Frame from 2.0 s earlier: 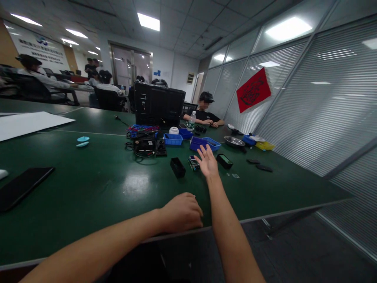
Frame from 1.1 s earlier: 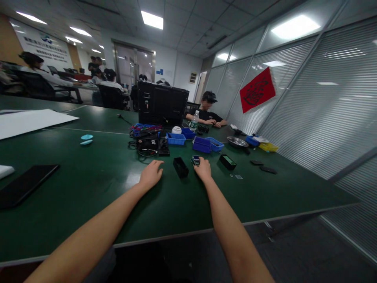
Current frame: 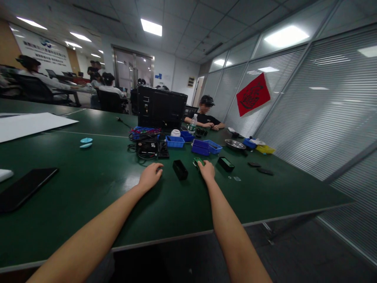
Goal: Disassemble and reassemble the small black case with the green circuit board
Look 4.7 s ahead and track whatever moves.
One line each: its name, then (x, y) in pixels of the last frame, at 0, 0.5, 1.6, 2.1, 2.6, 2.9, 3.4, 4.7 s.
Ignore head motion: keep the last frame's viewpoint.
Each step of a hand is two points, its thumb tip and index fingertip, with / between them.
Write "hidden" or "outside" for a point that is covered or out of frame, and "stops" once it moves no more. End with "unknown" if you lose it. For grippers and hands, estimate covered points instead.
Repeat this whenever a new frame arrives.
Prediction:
small black plastic case: (180, 170) (180, 170) (173, 175) (173, 175) (173, 175) (177, 170) (187, 166) (189, 164)
green circuit board with small display: (198, 164) (184, 164) (175, 167) (174, 169) (173, 171) (178, 167) (187, 163) hidden
left hand: (161, 170)/(163, 167) (164, 174)/(164, 165) (168, 179)/(165, 161) (167, 179)/(165, 161) (167, 178)/(165, 161) stops
right hand: (199, 162)/(203, 162) (186, 169)/(187, 162) (181, 172)/(179, 164) (179, 174)/(178, 166) (177, 177)/(177, 165) (179, 173)/(182, 167) (192, 164)/(193, 164) (192, 169)/(195, 162)

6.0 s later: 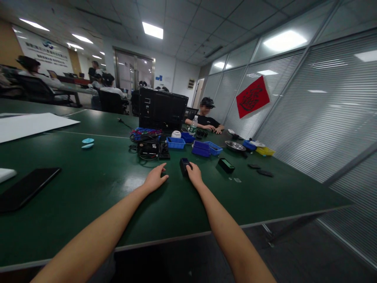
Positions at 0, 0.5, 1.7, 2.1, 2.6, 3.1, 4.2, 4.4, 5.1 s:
small black plastic case: (184, 166) (171, 167) (152, 166) (127, 163) (99, 161) (113, 163) (170, 166) (177, 165) (200, 163)
left hand: (167, 176)/(166, 164) (171, 179)/(165, 162) (154, 173)/(147, 162) (131, 169)/(120, 160) (106, 163)/(87, 159) (117, 166)/(109, 162) (163, 165)/(163, 162) (163, 165)/(164, 163) (165, 167)/(168, 170)
right hand: (188, 165)/(188, 162) (173, 168)/(174, 165) (189, 161)/(186, 163) (188, 162)/(186, 163) (187, 163)/(186, 163) (186, 163)/(185, 164) (170, 172)/(176, 160) (178, 169)/(185, 159) (198, 166)/(205, 166)

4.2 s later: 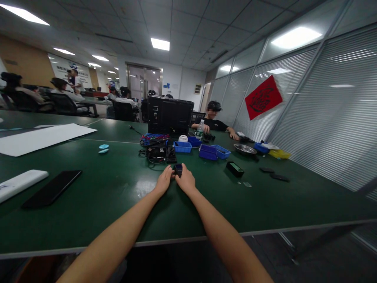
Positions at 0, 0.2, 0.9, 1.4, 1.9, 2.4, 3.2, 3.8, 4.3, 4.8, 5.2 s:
small black plastic case: (177, 170) (184, 168) (208, 167) (206, 167) (206, 165) (191, 164) (184, 169) (183, 170) (185, 172) (183, 172) (182, 171)
green circuit board with small display: hidden hidden hidden hidden (206, 170) (206, 169) (206, 169) (206, 169) (205, 169) (192, 169) (192, 169)
left hand: (171, 169)/(171, 166) (171, 169)/(171, 167) (173, 170)/(175, 173) (173, 171)/(175, 174) (174, 171)/(176, 175) (174, 171)/(176, 175) (174, 171)/(176, 175) (174, 171)/(176, 174) (184, 187)/(187, 175) stops
right hand: (177, 176)/(183, 164) (185, 173)/(191, 163) (205, 170)/(212, 170) (204, 171)/(211, 170) (203, 169)/(210, 169) (190, 168)/(196, 166) (183, 172)/(191, 169) (184, 171)/(187, 173) (209, 165)/(210, 169) (196, 169)/(201, 166) (192, 171)/(196, 170)

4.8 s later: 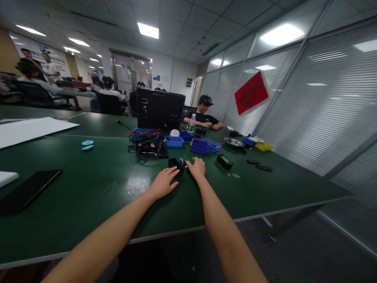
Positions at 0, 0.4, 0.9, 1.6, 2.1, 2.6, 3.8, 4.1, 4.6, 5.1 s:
small black plastic case: (175, 166) (174, 165) (173, 170) (172, 173) (172, 172) (172, 173) (172, 171) (171, 169) (180, 164) (180, 162)
green circuit board with small display: (184, 163) (184, 163) (180, 164) (177, 166) (174, 160) (172, 165) (172, 167) (171, 167) hidden hidden
left hand: (177, 183)/(180, 171) (177, 183)/(180, 171) (170, 173)/(170, 160) (169, 179)/(168, 162) (166, 176)/(164, 160) (166, 176)/(163, 160) (166, 174)/(166, 173) (172, 182)/(174, 178) (168, 176)/(170, 172) (167, 174)/(169, 171)
right hand: (188, 162)/(193, 160) (184, 165)/(188, 164) (181, 169)/(183, 163) (181, 171)/(180, 165) (180, 164)/(179, 159) (177, 169)/(176, 162) (176, 169)/(179, 172) (174, 171)/(179, 169) (178, 169)/(185, 162) (181, 169)/(185, 162)

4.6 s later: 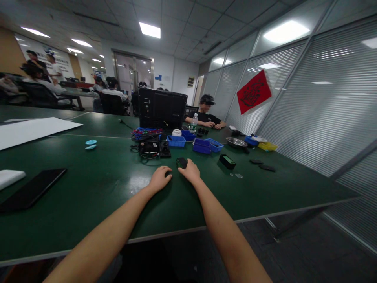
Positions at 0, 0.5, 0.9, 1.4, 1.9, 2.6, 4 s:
small black plastic case: (182, 164) (183, 162) (173, 163) (166, 166) (164, 165) (145, 165) (104, 160)
left hand: (171, 175)/(172, 171) (169, 174)/(171, 171) (167, 171)/(168, 166) (171, 172)/(167, 160) (165, 172)/(166, 162) (148, 172)/(147, 162) (109, 162)/(100, 158)
right hand: (180, 169)/(187, 161) (184, 169)/(187, 161) (174, 167)/(176, 163) (172, 168)/(169, 166) (179, 164)/(178, 162) (181, 164)/(180, 162) (182, 161)/(183, 160)

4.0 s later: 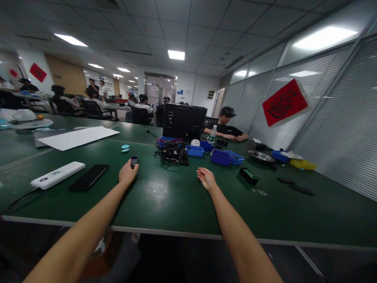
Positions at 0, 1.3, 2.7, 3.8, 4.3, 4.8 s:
small black plastic case: (134, 162) (189, 175) (205, 170) (215, 170) (216, 170) (220, 167)
left hand: (138, 164)/(132, 160) (183, 173)/(185, 171) (161, 162)/(168, 163) (155, 163)/(159, 162) stops
right hand: (200, 170)/(200, 169) (206, 165)/(199, 168) (205, 173)/(209, 167) (213, 173)/(220, 168) (215, 174)/(223, 172) (219, 169)/(226, 168)

